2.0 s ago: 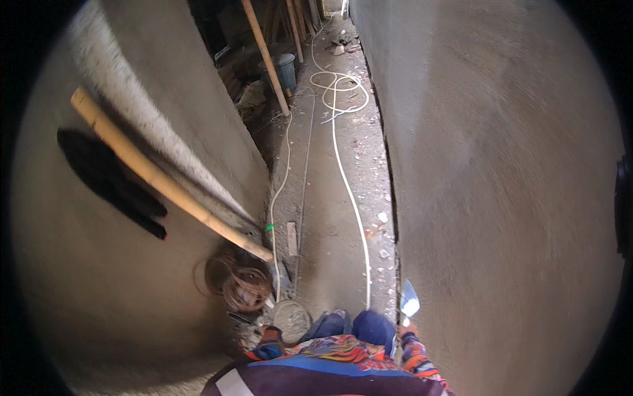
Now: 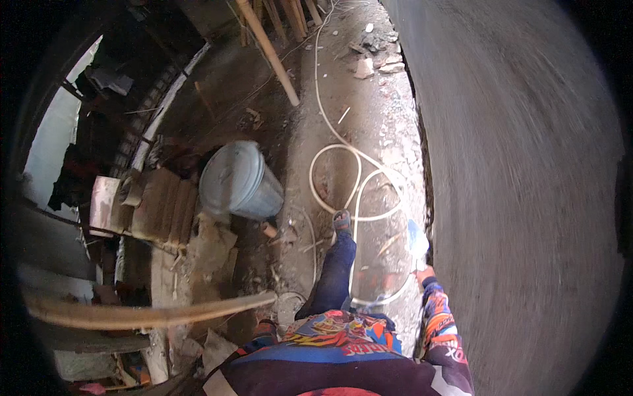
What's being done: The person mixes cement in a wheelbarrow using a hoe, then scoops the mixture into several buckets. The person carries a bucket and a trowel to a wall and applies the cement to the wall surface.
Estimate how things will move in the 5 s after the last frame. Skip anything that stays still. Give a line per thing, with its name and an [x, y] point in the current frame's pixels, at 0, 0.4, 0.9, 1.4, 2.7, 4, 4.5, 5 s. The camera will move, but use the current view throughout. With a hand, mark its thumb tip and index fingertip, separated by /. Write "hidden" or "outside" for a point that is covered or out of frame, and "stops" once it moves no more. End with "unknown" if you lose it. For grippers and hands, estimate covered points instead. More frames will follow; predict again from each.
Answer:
cement-coated bucket: [290, 307] [295, 214] [310, 123] [324, 84] [309, 27] [370, 8] [370, 13] [374, 7]
steel trowel with wooden handle: [417, 245] [424, 190] [410, 86] [407, 60] [359, 3] [350, 9] [326, 9] [332, 10]
left hand: [261, 312]/[271, 314] [272, 217]/[281, 221] [290, 123]/[298, 126] [305, 82]/[311, 83] [302, 26]/[304, 27] [363, 6]/[362, 6] [364, 9]/[364, 12] [368, 5]/[368, 6]
right hand: [417, 274]/[419, 274] [422, 214]/[422, 216] [415, 96]/[416, 97] [404, 65]/[408, 67] [353, 4]/[354, 4] [338, 4]/[338, 5] [318, 3]/[317, 5] [323, 4]/[322, 5]

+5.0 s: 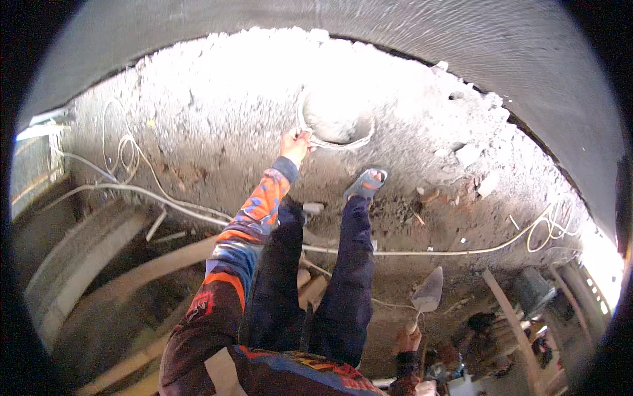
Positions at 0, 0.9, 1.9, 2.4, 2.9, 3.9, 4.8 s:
cement-coated bucket: [334, 114] [334, 88] [323, 79] [327, 78] [315, 79] [295, 76] [302, 84]
steel trowel with wooden handle: [427, 296] [414, 288] [348, 108] [336, 116] [336, 121] [403, 191] [411, 229]
left hand: [309, 133]/[308, 137] [338, 98]/[322, 100] [336, 98]/[322, 80] [341, 101]/[326, 83] [337, 98]/[321, 88] [249, 61]/[249, 65] [334, 122]/[323, 116]
right hand: [406, 328]/[406, 327] [397, 318]/[400, 316] [374, 130]/[368, 120] [348, 124]/[344, 118] [370, 137]/[363, 129] [406, 229]/[417, 212] [400, 264]/[409, 254]

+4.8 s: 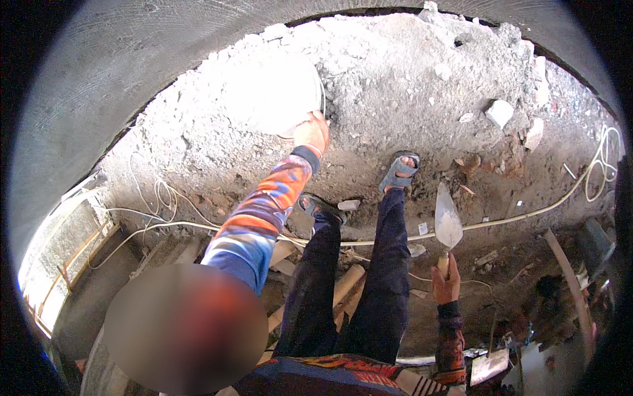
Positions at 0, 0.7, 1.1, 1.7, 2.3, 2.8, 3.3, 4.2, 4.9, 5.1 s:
cement-coated bucket: [277, 95] [214, 89] [144, 130] [237, 86] [205, 164] [111, 185] [211, 112] [244, 186] [524, 151] [516, 142]
steel trowel with wooden handle: [448, 224] [440, 227] [443, 227] [449, 245] [430, 237] [434, 222] [416, 267] [425, 272] [477, 267] [489, 245]
left hand: [328, 123]/[314, 120] [162, 104]/[163, 100] [83, 135]/[94, 138] [250, 130]/[243, 120] [170, 159]/[168, 157] [90, 204]/[89, 208] [227, 145]/[225, 140] [204, 188]/[203, 190] [539, 126]/[525, 104] [529, 119]/[515, 104]
right hand: [437, 268]/[448, 253] [442, 265]/[447, 252] [436, 269]/[448, 253] [445, 285]/[454, 270] [427, 279]/[439, 262] [431, 272]/[446, 254] [415, 304]/[430, 288] [412, 307]/[424, 299] [464, 298]/[466, 290] [479, 278]/[481, 270]

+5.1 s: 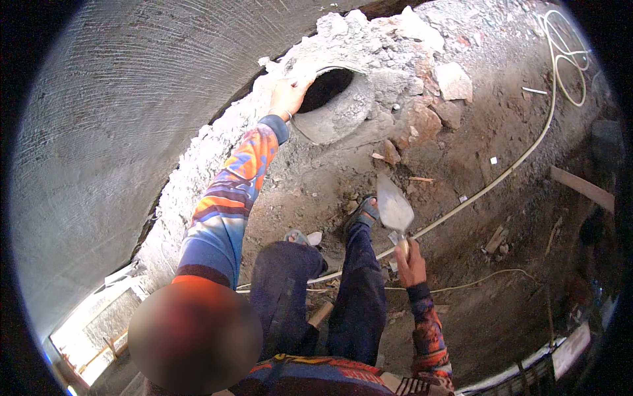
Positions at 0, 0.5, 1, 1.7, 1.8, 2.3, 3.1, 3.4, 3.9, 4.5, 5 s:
cement-coated bucket: [328, 103] [318, 95] [325, 91] stops
steel trowel with wooden handle: [395, 210] [351, 86] [322, 92] [308, 106] [330, 84] [304, 102] [309, 107] [304, 72] [310, 105] [327, 113] [324, 109]
left hand: [309, 79]/[301, 81] [292, 68]/[285, 69] [298, 70]/[297, 69] [291, 71]/[292, 65] [296, 68]/[297, 65] [290, 65]/[290, 62] [294, 63]/[293, 66] [292, 58]/[288, 67] stops
right hand: [399, 250]/[407, 242] [356, 118]/[364, 111] [328, 119]/[331, 112] [311, 133]/[313, 128] [325, 112]/[325, 109] [318, 129]/[320, 119] [314, 130]/[318, 125] [309, 98]/[312, 98] [328, 125]/[325, 122] [347, 132]/[345, 126] [348, 140]/[356, 123]

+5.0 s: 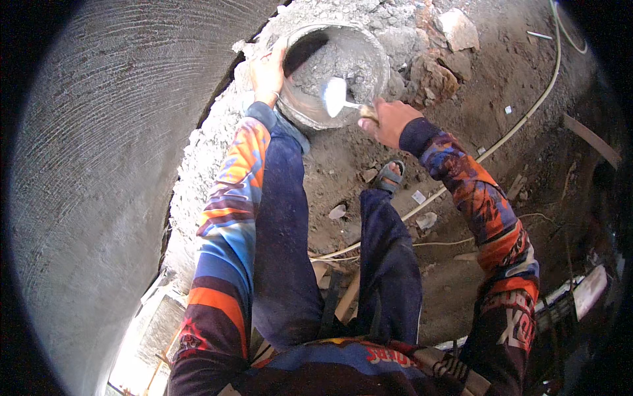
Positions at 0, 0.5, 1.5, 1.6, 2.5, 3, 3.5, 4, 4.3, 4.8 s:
steel trowel with wooden handle: [338, 98] [352, 100] [395, 71] [396, 73] [375, 69] [329, 67] [336, 52] [367, 53] [366, 104] [356, 50]
left hand: [285, 45]/[280, 54] [297, 46]/[292, 56] [301, 54]/[299, 54] [301, 54]/[299, 54] [296, 54]/[294, 51] [299, 54]/[297, 50] [294, 57]/[294, 53] [294, 54]/[292, 51] [304, 52]/[305, 49] [297, 55]/[296, 49]
right hand: [376, 133]/[380, 109] [399, 112]/[397, 101] [429, 83]/[433, 70] [432, 91]/[436, 80] [403, 92]/[409, 79] [376, 65]/[380, 57] [374, 57]/[382, 48] [397, 81]/[407, 78] [377, 124]/[387, 127] [376, 78]/[388, 80]

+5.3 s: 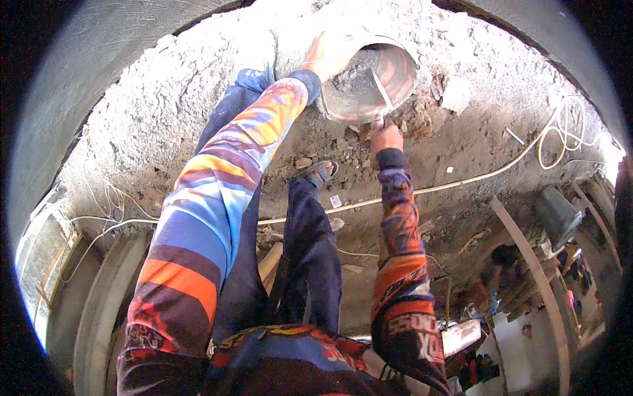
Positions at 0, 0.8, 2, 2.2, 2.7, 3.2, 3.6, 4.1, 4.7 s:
steel trowel with wooden handle: [381, 90] [348, 71] [347, 79] [365, 65] [354, 81] [348, 80] [352, 66] [360, 59] [369, 61]
left hand: [367, 38]/[363, 34] [322, 48]/[325, 42] [335, 45]/[335, 39] [342, 39]/[343, 33] [361, 33]/[361, 29] [354, 36]/[354, 31] stops
right hand: [375, 121]/[383, 130] [353, 115]/[364, 108] [331, 106]/[334, 117] [349, 91]/[339, 101] [341, 106]/[341, 117] [339, 106]/[343, 116] [335, 94]/[331, 111] [352, 82]/[344, 104] [356, 89]/[349, 104]

